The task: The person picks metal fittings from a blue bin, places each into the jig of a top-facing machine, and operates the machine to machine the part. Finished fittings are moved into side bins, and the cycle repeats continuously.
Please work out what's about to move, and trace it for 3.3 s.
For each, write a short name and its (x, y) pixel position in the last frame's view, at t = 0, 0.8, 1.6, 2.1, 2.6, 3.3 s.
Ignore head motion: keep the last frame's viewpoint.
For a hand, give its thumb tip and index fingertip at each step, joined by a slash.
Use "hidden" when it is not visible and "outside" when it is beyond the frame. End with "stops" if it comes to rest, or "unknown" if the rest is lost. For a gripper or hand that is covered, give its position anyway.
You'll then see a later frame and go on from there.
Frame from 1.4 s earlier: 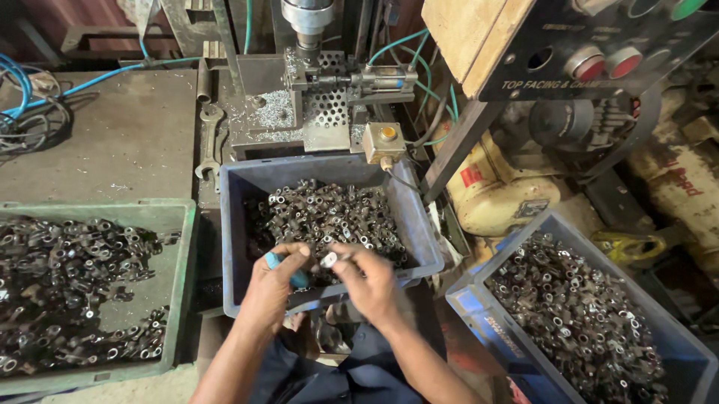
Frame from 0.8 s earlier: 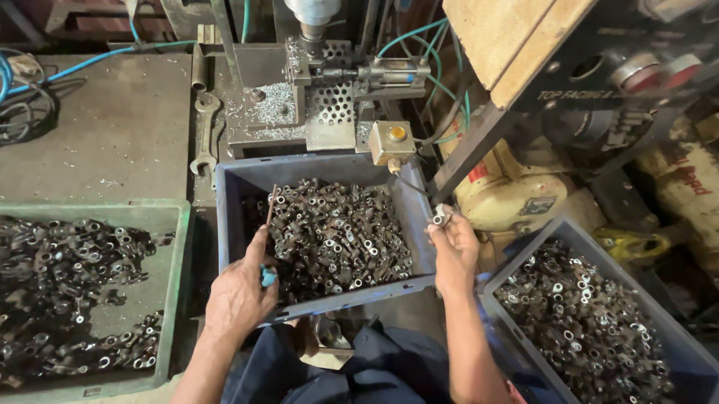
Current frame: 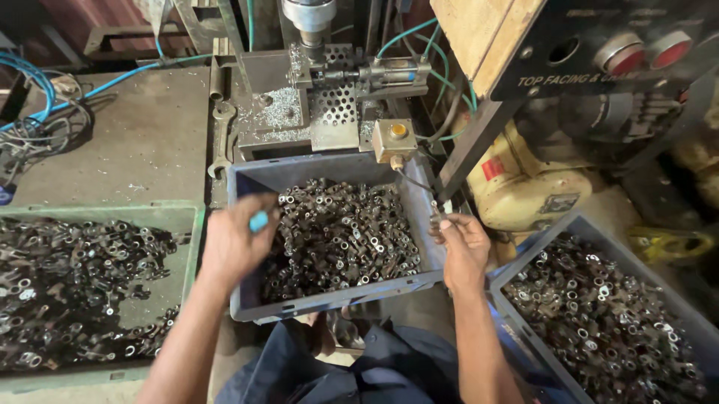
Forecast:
blue-handled metal pick tool: (259, 221) (316, 89) (272, 216) (279, 217) (277, 217) (266, 215)
small metal fitting: (437, 219) (421, 219) (382, 183) (336, 92) (320, 72) (320, 72)
small metal fitting: (317, 74) hidden (337, 177) hidden hidden hidden
left hand: (276, 211)/(273, 200) (293, 93)/(291, 90) (281, 213)/(280, 198) (282, 216)/(284, 197) (282, 214)/(284, 197) (275, 207)/(273, 197)
right hand: (444, 224)/(445, 219) (426, 235)/(427, 228) (408, 186)/(404, 178) (355, 86)/(357, 88) (340, 97)/(344, 85) (384, 159)/(400, 122)

